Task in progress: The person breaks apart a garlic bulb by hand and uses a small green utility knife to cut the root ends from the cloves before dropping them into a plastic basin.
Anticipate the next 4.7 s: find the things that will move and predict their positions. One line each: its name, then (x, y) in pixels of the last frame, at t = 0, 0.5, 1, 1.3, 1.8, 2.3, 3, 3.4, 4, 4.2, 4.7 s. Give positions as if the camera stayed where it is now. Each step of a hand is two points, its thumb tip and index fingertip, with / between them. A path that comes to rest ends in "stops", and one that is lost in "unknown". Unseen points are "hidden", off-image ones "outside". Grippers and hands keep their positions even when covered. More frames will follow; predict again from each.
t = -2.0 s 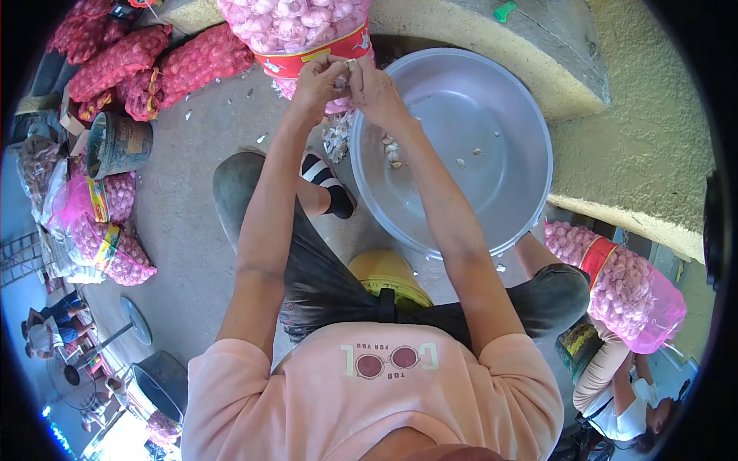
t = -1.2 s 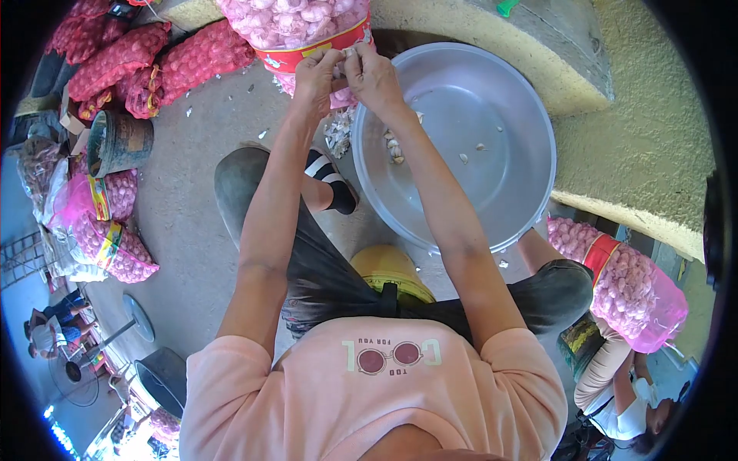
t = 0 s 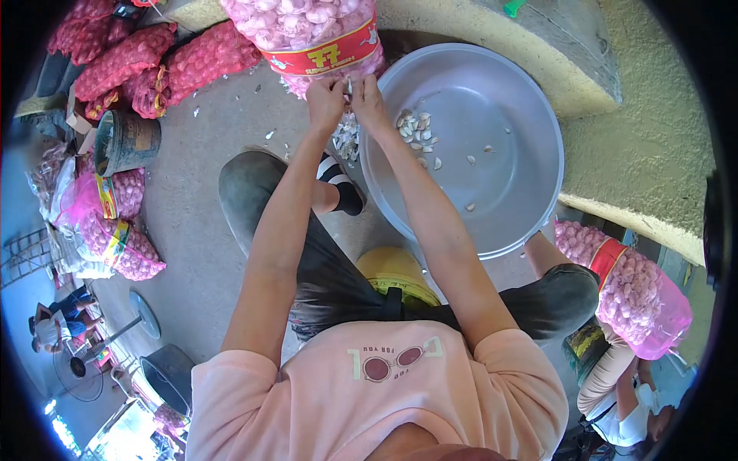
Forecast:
partly split garlic bulb: (347, 88) (352, 87) (342, 88) (339, 111) (345, 132) (352, 126) (343, 119) (348, 118) (350, 108) (347, 110) (337, 106)
left hand: (348, 80)/(346, 86) (342, 78)/(343, 83) (328, 79)/(325, 81) (324, 102)/(318, 104) (342, 113)/(338, 124) (353, 116)/(348, 129) (334, 114)/(328, 116) (348, 106)/(350, 115) (348, 96)/(346, 100) (347, 98)/(344, 102) (335, 94)/(337, 97)
right hand: (354, 76)/(356, 79) (361, 82)/(353, 89) (366, 76)/(348, 86) (349, 93)/(343, 106) (356, 129)/(354, 128) (353, 127)/(353, 121) (347, 123)/(346, 117) (350, 118)/(353, 114) (357, 104)/(357, 108) (355, 103)/(356, 106) (355, 117)/(355, 118)

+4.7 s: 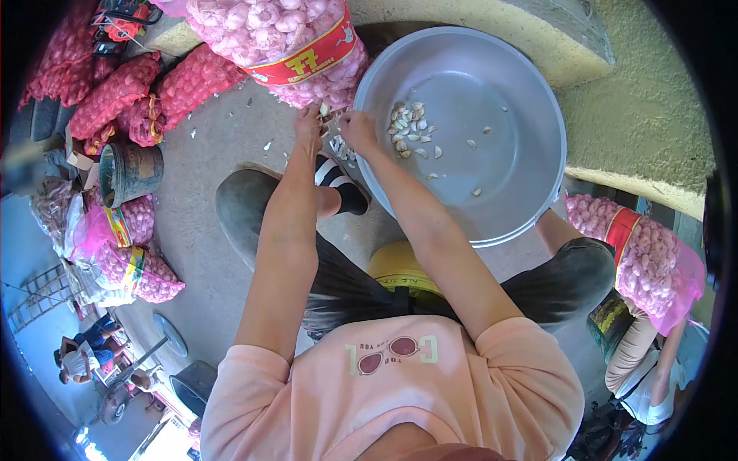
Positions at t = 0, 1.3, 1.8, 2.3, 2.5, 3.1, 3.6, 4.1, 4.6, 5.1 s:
right hand: (344, 117)/(344, 119) (341, 110)/(342, 110) (327, 107)/(326, 100) (347, 107)/(348, 107) (333, 109)/(335, 107) (340, 99)/(340, 102) (328, 109)/(335, 105) (327, 111)/(332, 113) (317, 108)/(317, 117) (322, 111)/(323, 123)

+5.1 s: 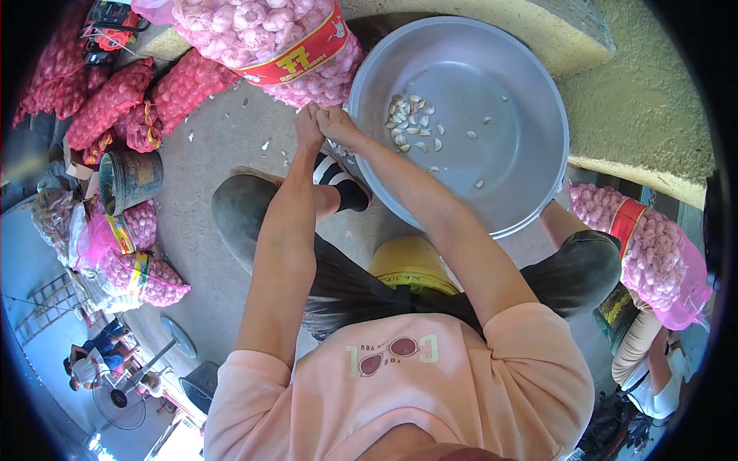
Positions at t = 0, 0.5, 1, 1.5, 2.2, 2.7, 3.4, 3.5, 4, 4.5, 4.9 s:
partly split garlic bulb: (316, 111) (318, 112) (324, 111) (318, 97) (323, 96) (321, 99) (323, 102) (324, 102) (314, 126) (326, 140) (311, 178)
left hand: (313, 101)/(319, 112) (315, 104)/(324, 113) (318, 101)/(327, 110) (311, 87)/(319, 93) (318, 91)/(322, 86) (323, 99)/(325, 92) (331, 100)/(331, 95) (332, 100)/(332, 96) (320, 118)/(313, 116) (321, 133)/(324, 129) (302, 169)/(301, 168)
right hand: (316, 109)/(318, 121) (317, 114)/(319, 119) (327, 113)/(326, 119) (330, 123)/(337, 126) (329, 94)/(330, 94) (329, 97)/(329, 94) (330, 99)/(335, 100) (333, 102)/(336, 105) (344, 161)/(342, 156) (328, 140)/(323, 136) (314, 179)/(309, 179)

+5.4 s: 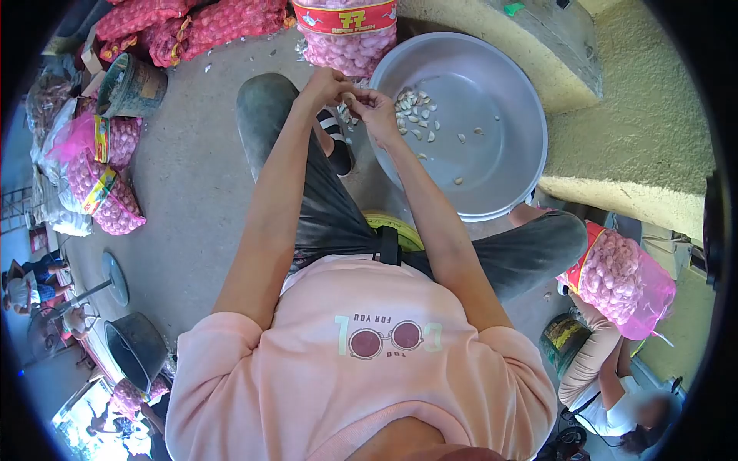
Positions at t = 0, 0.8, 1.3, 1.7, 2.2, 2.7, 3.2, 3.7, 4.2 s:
partly split garlic bulb: (348, 95) (344, 76) (353, 74) (348, 75) hidden hidden hidden hidden hidden
left hand: (351, 87)/(348, 87) (345, 64)/(345, 70) (338, 67)/(340, 66) (341, 80)/(342, 75) (329, 54)/(324, 48) (310, 34)/(302, 30) outside outside outside
right hand: (351, 98)/(350, 94) (349, 72)/(346, 70) (357, 70)/(357, 65) (352, 72)/(352, 70) (349, 94)/(344, 98) (346, 90)/(344, 106) (376, 109)/(366, 122) (397, 135)/(390, 138) (389, 144)/(388, 143)

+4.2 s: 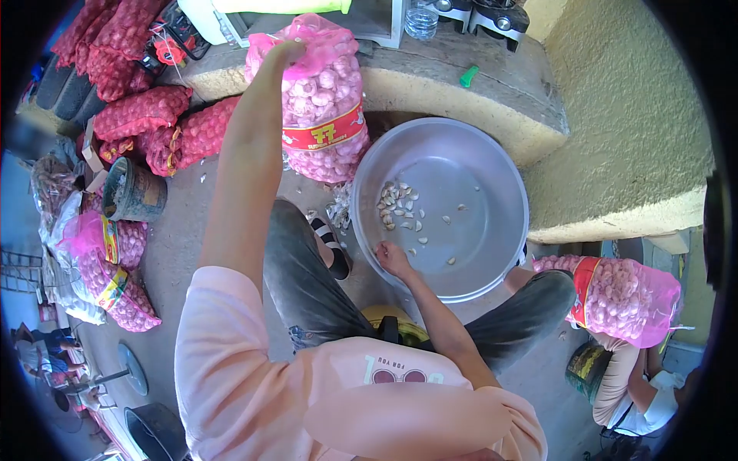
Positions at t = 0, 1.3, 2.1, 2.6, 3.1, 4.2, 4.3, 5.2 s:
green utility knife: (468, 76) (468, 76) (468, 76) (486, 91) (392, 156) (371, 131) (370, 127) (365, 157)
whole garlic bulb with stem: hidden (325, 123) (329, 134) (331, 135) (328, 144) (343, 148) (344, 150) (336, 141)
left hand: (303, 54)/(302, 53) (325, 122)/(317, 110) (314, 119)/(330, 122) (315, 122)/(331, 123) (307, 129)/(332, 130) (333, 124)/(346, 132) (338, 127)/(350, 137) (308, 123)/(342, 126)
right hand: (378, 249)/(378, 248) (360, 111)/(341, 127) (459, 98)/(455, 78) (488, 98)/(497, 91) (398, 166)/(385, 164) (358, 140)/(362, 136) (359, 139)/(364, 138) (352, 157)/(350, 145)

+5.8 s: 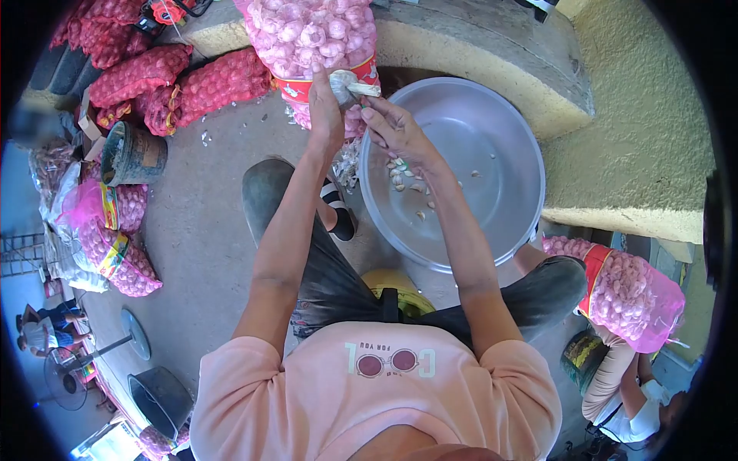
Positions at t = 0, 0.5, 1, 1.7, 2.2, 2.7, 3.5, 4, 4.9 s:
green utility knife: (371, 109) (379, 111) (385, 119) (361, 120) (405, 138) (371, 101) (348, 95) (367, 108) (339, 93)
whole garlic bulb with stem: (344, 86) (351, 89) (352, 96) (329, 91) (313, 87) (320, 88) (329, 85) (341, 90) (319, 83)
left hand: (314, 67)/(352, 73) (327, 63)/(359, 76) (340, 68)/(370, 83) (310, 66)/(339, 79) (284, 65)/(322, 72) (290, 69)/(327, 74) (298, 62)/(337, 69) (322, 64)/(350, 77) (290, 64)/(322, 68)
right hand: (367, 113)/(355, 103) (378, 119)/(369, 110) (376, 122)/(369, 99) (351, 116)/(352, 91) (400, 123)/(392, 118) (372, 113)/(361, 99) (349, 101)/(347, 78) (362, 111)/(355, 97) (344, 97)/(338, 72)

